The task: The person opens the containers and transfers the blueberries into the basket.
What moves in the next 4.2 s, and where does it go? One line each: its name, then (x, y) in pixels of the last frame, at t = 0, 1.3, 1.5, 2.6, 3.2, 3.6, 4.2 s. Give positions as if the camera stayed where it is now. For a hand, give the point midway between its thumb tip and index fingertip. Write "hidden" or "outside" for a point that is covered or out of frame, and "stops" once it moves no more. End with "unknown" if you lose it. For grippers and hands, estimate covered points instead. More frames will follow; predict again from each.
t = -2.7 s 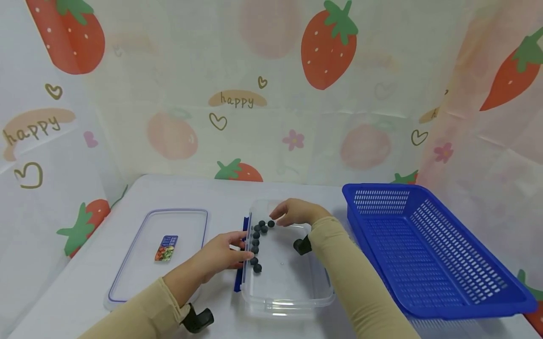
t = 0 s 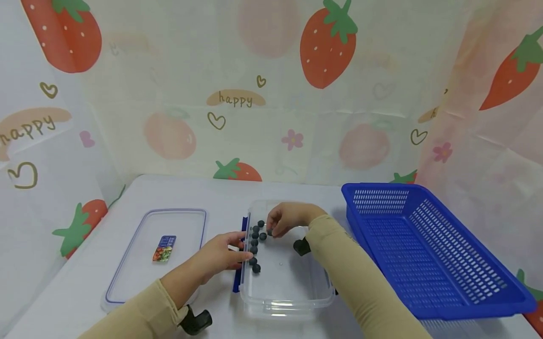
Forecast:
blueberry: (270, 232) (346, 190) (360, 193) (381, 209) (368, 223) stops
right hand: (269, 229) (339, 192) (351, 194) (375, 204) (369, 193) (346, 187) (289, 197)

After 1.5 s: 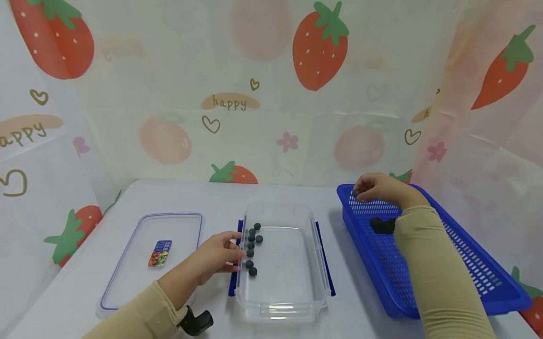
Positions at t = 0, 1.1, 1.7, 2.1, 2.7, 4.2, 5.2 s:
blueberry: (355, 194) (376, 209) (364, 223) stops
right hand: (346, 195) (370, 204) (365, 193) (341, 188) (284, 199) (259, 233) (260, 240)

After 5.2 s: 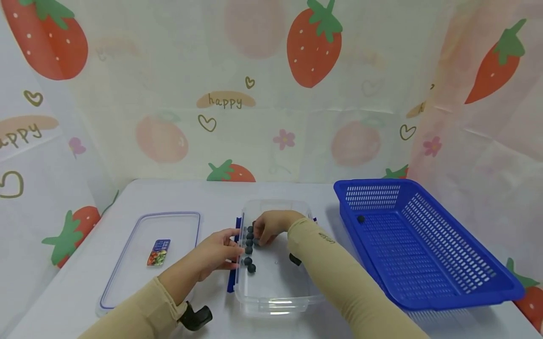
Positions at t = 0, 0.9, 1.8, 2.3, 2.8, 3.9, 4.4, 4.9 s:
blueberry: (257, 241) (261, 223) (343, 183) (361, 193) (354, 199) hidden (398, 214) (398, 214)
right hand: (257, 237) (261, 221) (334, 185) (353, 194) (355, 193) (329, 176) (290, 183) (260, 199)

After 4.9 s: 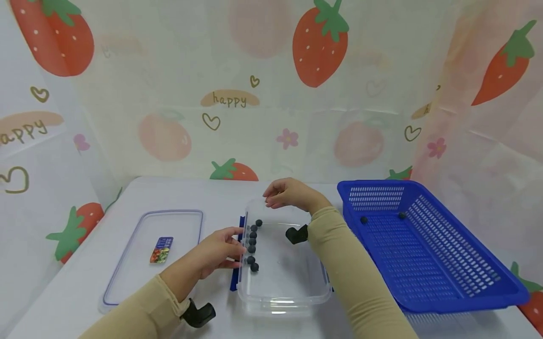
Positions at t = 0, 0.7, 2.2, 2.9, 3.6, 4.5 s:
blueberry: (259, 223) (259, 223) (261, 231) (264, 236) (261, 217) (305, 189)
right hand: (263, 198) (260, 215) (260, 229) (263, 232) (260, 215) (301, 188)

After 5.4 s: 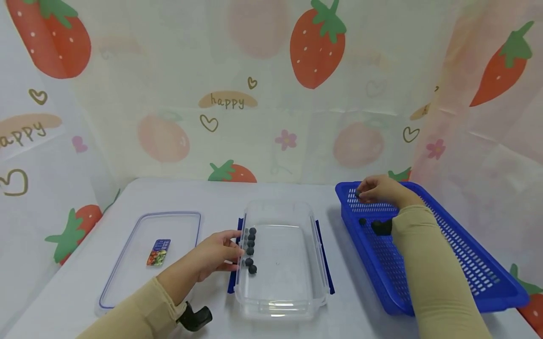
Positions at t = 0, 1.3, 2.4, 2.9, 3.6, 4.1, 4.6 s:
right hand: (350, 194) (331, 180) (252, 209) (252, 218) (253, 224) stops

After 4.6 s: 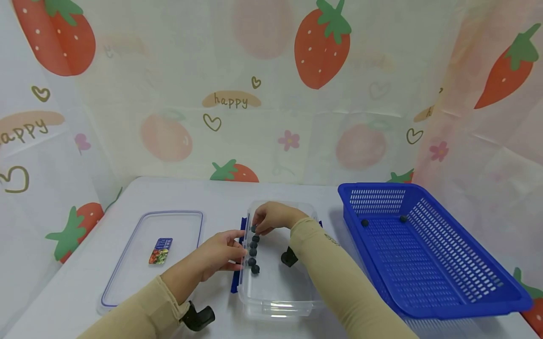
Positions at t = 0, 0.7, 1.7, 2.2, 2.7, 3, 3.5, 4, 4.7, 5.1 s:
blueberry: (254, 229) (253, 232) (270, 207) (305, 184) (343, 182) (355, 186) (365, 194) (358, 202) hidden hidden
right hand: (254, 226) (253, 227) (269, 205) (301, 184) (335, 182) (347, 185) (357, 195) (357, 194) (335, 182) (302, 186)

